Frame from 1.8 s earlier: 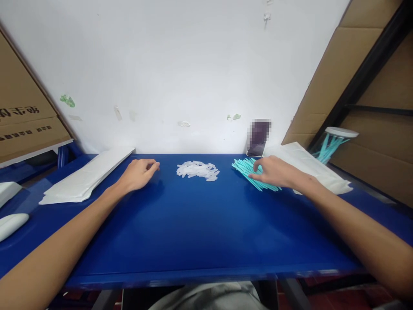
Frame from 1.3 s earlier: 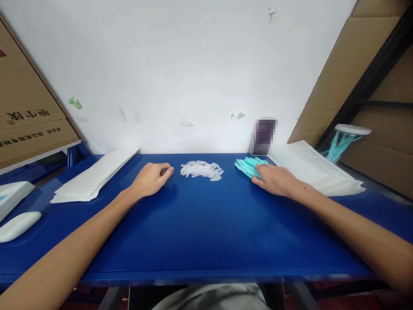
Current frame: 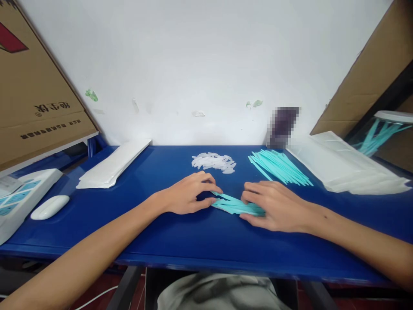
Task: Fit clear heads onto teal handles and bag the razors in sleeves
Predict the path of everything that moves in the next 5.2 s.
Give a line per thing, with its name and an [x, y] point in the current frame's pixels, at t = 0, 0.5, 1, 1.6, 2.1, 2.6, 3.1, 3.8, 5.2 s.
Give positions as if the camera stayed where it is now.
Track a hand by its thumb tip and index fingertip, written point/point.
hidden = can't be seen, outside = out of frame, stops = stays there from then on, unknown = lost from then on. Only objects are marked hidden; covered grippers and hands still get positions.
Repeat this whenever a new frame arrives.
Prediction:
left hand: [216, 201]/[223, 195] [217, 198]/[223, 196] [224, 201]/[224, 194] [219, 197]/[225, 196] [216, 196]/[223, 193] [223, 210]/[229, 190] [231, 215]/[233, 189] [216, 200]/[223, 191] [215, 196]/[223, 191]
right hand: [242, 215]/[249, 208] [237, 213]/[245, 213] [241, 219]/[231, 210] [244, 211]/[232, 204] [249, 193]/[241, 187] [261, 174]/[262, 173] [259, 190]/[257, 193] [246, 221]/[235, 212] [264, 167]/[265, 163]

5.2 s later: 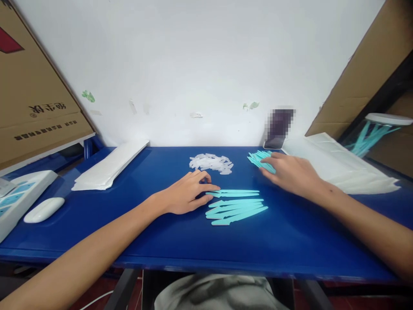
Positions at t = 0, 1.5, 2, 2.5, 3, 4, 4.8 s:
second bunch of teal handles: [267, 166] [234, 188] [235, 185] [236, 186] [235, 186] [236, 192] [232, 195]
left hand: [212, 197]/[221, 191] [213, 190]/[217, 184] [218, 196]/[223, 189] [222, 203]/[230, 189] [219, 202]/[226, 183] [222, 230]/[234, 205] [202, 173]/[203, 174]
right hand: [261, 168]/[262, 164] [244, 190]/[247, 192] [249, 183]/[249, 186] [247, 181]/[243, 181] [247, 186]/[242, 182] [240, 187]/[237, 185] [247, 190]/[250, 189]

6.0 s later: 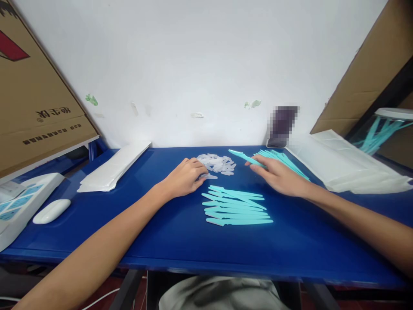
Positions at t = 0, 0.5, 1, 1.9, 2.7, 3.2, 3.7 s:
pair of teal handles: [249, 159] [245, 165] [246, 161] [246, 164] [243, 159] [239, 163] [246, 161]
clear razor head: [210, 177] [211, 178] [203, 177] [204, 177] [209, 164] [228, 172] [227, 179]
left hand: [206, 178]/[208, 176] [209, 180]/[213, 181] [205, 170]/[207, 170] [202, 178]/[199, 180] [218, 167]/[216, 167] [232, 174]/[226, 177] [230, 182]/[224, 180]
right hand: [251, 167]/[247, 168] [252, 163]/[246, 174] [251, 163]/[251, 173] [251, 165]/[250, 175] [247, 164]/[250, 175] [233, 171]/[231, 176] [235, 170]/[235, 176]

